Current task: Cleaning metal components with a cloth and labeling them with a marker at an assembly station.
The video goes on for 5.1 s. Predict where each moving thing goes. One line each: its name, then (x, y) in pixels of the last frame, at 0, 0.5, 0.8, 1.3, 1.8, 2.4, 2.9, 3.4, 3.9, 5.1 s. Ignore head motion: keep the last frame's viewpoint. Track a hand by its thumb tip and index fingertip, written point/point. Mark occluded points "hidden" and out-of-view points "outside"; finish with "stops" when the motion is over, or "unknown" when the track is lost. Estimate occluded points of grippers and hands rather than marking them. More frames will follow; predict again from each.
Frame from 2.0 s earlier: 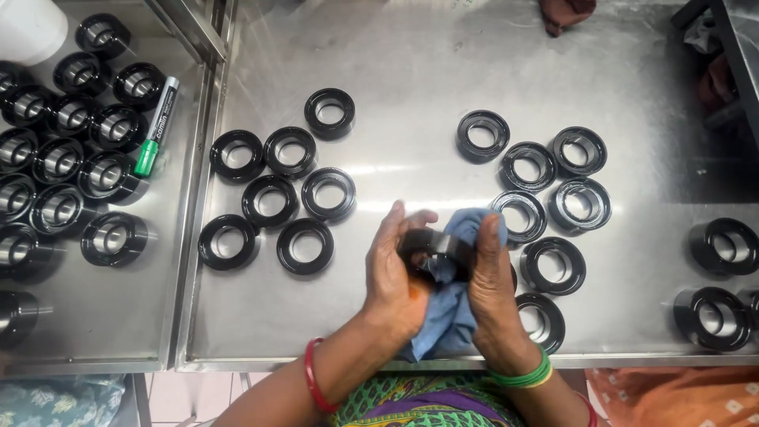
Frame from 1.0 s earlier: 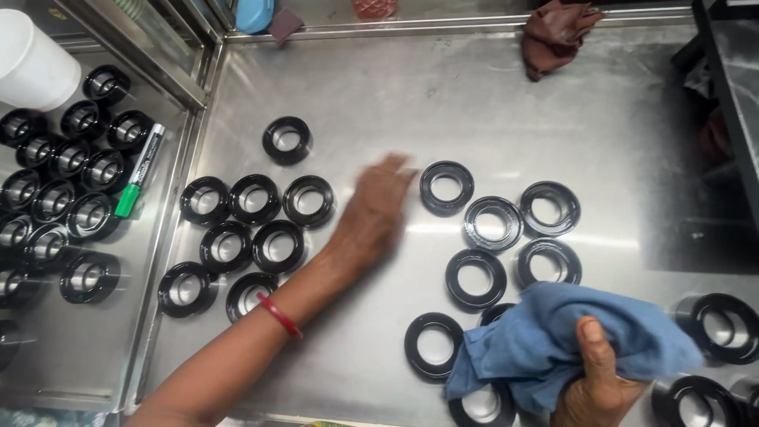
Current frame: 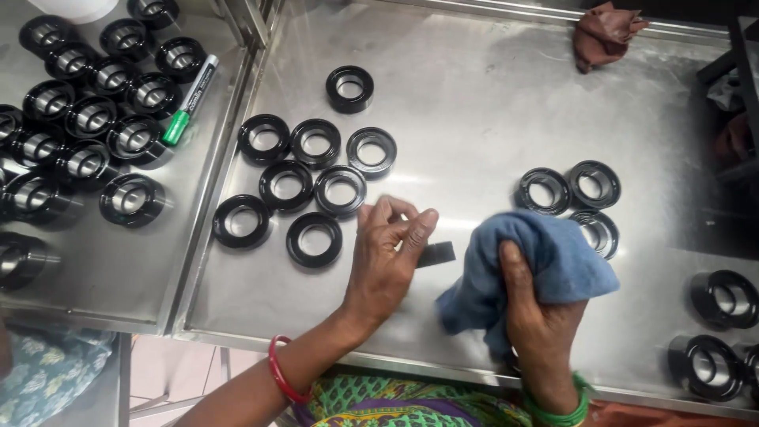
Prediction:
blue cloth: (528, 267) (488, 277) (502, 284) (660, 361) (547, 314) (496, 285) (492, 288) (554, 333) (631, 371) (452, 316)
black metal ring: (429, 254) (457, 292) (463, 263) (412, 176) (403, 183) stops
black metal ring: (504, 300) (504, 300) (504, 300) (504, 300) (441, 268) (416, 272) (463, 296) (500, 234) (418, 119) (418, 119)
black metal ring: (524, 243) (524, 243) (524, 243) (524, 243) (524, 243) (524, 243) (524, 243) (524, 243) (515, 251) (453, 292)
left hand: (436, 221)/(424, 254) (438, 223)/(456, 239) (428, 227)/(455, 238) (435, 208)/(442, 181) (432, 259)/(426, 272) (413, 251)/(417, 272) (445, 240)/(455, 253) (492, 235)/(485, 222) (493, 299)/(493, 271) (430, 242)/(449, 251)
right hand: (488, 251)/(479, 238) (485, 253)/(465, 257) (469, 268)/(475, 259) (733, 341)/(703, 330) (514, 305)/(521, 285) (462, 268)/(461, 258) (498, 266)/(477, 274) (606, 321)/(594, 311) (726, 382)/(687, 364) (490, 259)/(468, 273)

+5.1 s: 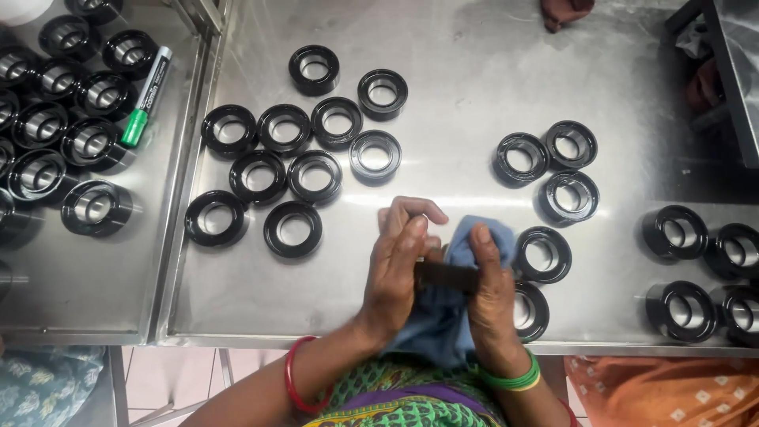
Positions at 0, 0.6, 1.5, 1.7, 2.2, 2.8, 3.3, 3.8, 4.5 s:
blue cloth: (451, 297) (497, 283) (500, 293) (509, 260) (524, 290) (608, 286) (491, 296) (489, 262) (483, 230)
black metal ring: (448, 275) (468, 242) (466, 248) (463, 237) (504, 194) (416, 130) stops
black metal ring: (521, 158) (521, 158) (521, 158) (521, 158) (521, 158) (470, 184) (447, 234) (439, 241) (435, 244)
left hand: (418, 227)/(439, 233) (438, 220)/(457, 222) (458, 226)/(486, 224) (452, 216)/(480, 194) (507, 208)/(512, 173) (496, 211)/(484, 190) (423, 190)/(434, 225) (417, 240)/(429, 207) (444, 254)/(442, 207)
right hand: (481, 235)/(461, 251) (448, 266)/(466, 251) (479, 248)/(474, 247) (486, 237)/(486, 234) (532, 263)/(535, 240) (648, 257)/(647, 248) (469, 279)/(482, 258) (435, 267)/(439, 237) (454, 233)/(443, 219)

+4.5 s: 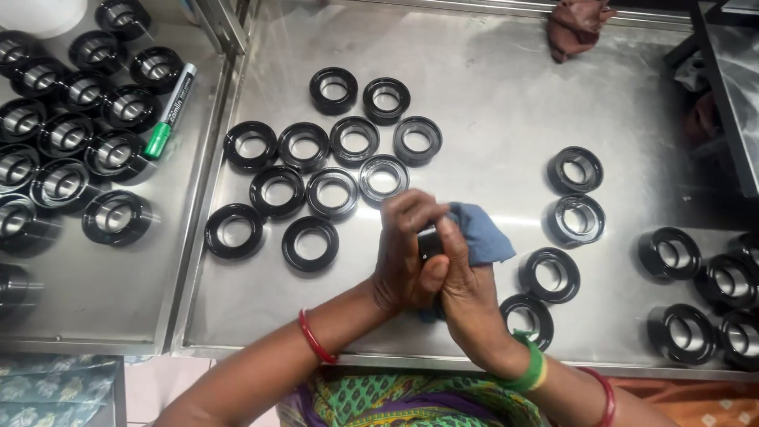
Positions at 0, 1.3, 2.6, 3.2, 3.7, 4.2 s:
blue cloth: (474, 237) (490, 265) (471, 296) (471, 279) (468, 280) (503, 284)
black metal ring: (429, 247) (452, 234) (441, 250) (440, 238) (409, 236) (452, 248)
left hand: (439, 253)/(438, 209) (450, 224)/(473, 219) (438, 213)/(468, 223) (437, 212)/(464, 218) (390, 210)/(432, 209) (441, 237)/(448, 212)
right hand: (447, 239)/(437, 226) (439, 271)/(439, 256) (417, 278)/(430, 265) (424, 256)/(438, 244) (525, 226)/(479, 227) (442, 275)/(454, 258)

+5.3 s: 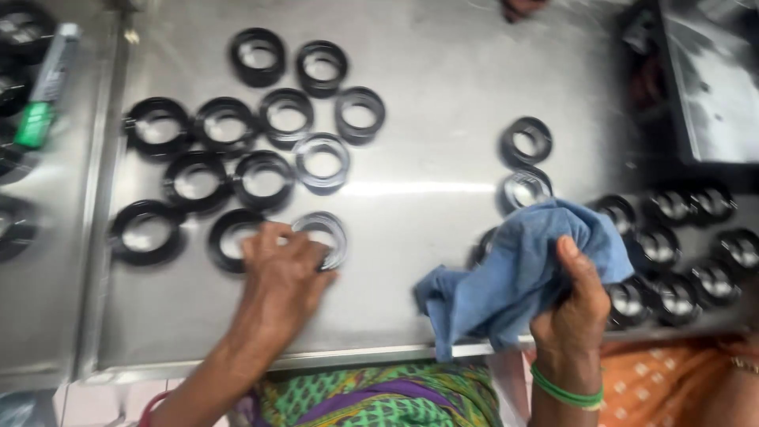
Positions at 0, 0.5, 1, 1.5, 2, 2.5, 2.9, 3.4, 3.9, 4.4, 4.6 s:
blue cloth: (522, 270) (574, 278) (658, 394) (539, 288) (464, 260) (428, 238) (481, 245) (473, 268) (634, 343) (555, 317) (467, 248)
black metal ring: (318, 241) (347, 228) stops
black metal ring: (527, 328) (527, 328) (499, 318) (420, 265) (368, 255) (427, 268) (470, 278) (482, 272) (376, 214) stops
black metal ring: (489, 249) (489, 249) (489, 249) (489, 249) (489, 249) (489, 249) (489, 249) (489, 249) (489, 249) (449, 249) (433, 270)
left hand: (340, 276)/(330, 251) (509, 285)/(481, 265) (480, 326)/(489, 307) (426, 239)/(415, 260) (371, 223)/(377, 254) (427, 260)/(416, 275) (419, 220)/(436, 235) (480, 232)/(492, 231) (416, 236)/(428, 217) (455, 249)/(444, 258) (419, 221)/(425, 264)
right hand: (549, 243)/(546, 225) (613, 303)/(630, 267) (535, 389)/(537, 328) (504, 306)/(518, 279) (442, 266)/(436, 258) (445, 256)/(439, 274) (505, 255)/(466, 257) (451, 291)/(465, 282) (690, 334)/(688, 299) (683, 306)/(660, 274) (564, 253)/(557, 208)

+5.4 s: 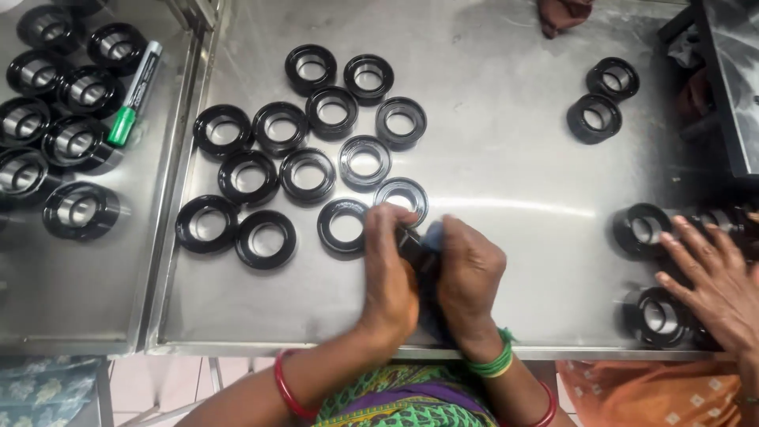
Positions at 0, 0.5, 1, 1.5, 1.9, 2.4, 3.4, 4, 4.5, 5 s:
blue cloth: (454, 265) (429, 272) (448, 284) (467, 292) (468, 281) (536, 320) (564, 307) (531, 297) (500, 284) (544, 261)
black metal ring: (416, 251) (426, 255) (445, 259) (427, 229) (454, 239) (519, 169) (471, 111) stops
black metal ring: (594, 119) (594, 119) (594, 119) (594, 119) (594, 119) (594, 119) (583, 138) (536, 247) (556, 279) (583, 207)
left hand: (377, 213)/(402, 225) (426, 268)/(447, 250) (448, 268)/(467, 232) (404, 183)/(460, 180) (449, 233)/(490, 206) (537, 193)/(538, 165) (565, 168)/(562, 155) (509, 191)/(507, 227) (533, 208)/(526, 232) (549, 190)/(544, 200)

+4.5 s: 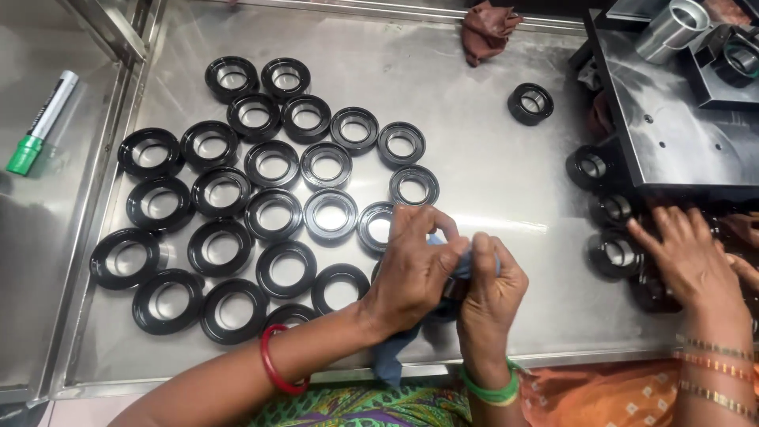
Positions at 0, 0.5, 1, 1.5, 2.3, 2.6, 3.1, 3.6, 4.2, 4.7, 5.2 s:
blue cloth: (433, 302) (471, 278) (442, 310) (444, 301) (430, 316) (448, 316) (468, 312) (511, 305) (487, 292) (472, 309) (426, 338)
black metal ring: (453, 288) (491, 225) (392, 82) (372, 95) stops
black metal ring: (530, 103) (530, 103) (530, 103) (510, 114) (433, 227) (463, 298) (489, 255) (459, 118) (418, 107) stops
black metal ring: (614, 253) (614, 253) (614, 253) (614, 253) (614, 253) (614, 253) (614, 253) (614, 253) (562, 172) (514, 184) (499, 251)
left hand: (447, 228)/(448, 251) (471, 213)/(471, 223) (412, 86)/(404, 67) (507, 146)/(507, 123) (436, 208)/(434, 221) (451, 248)/(458, 267) (449, 224)/(465, 235) (468, 148)/(467, 115) (499, 196)/(480, 214) (470, 214)/(457, 237) (481, 233)/(475, 252)
right hand: (498, 244)/(471, 261) (482, 246)/(480, 257) (519, 268)/(523, 220) (490, 282)/(509, 257) (444, 277)/(442, 274) (503, 257)/(466, 266) (529, 258)/(497, 265) (600, 286)/(565, 292) (530, 248)/(537, 236) (493, 253)/(487, 252) (506, 251)/(486, 271)

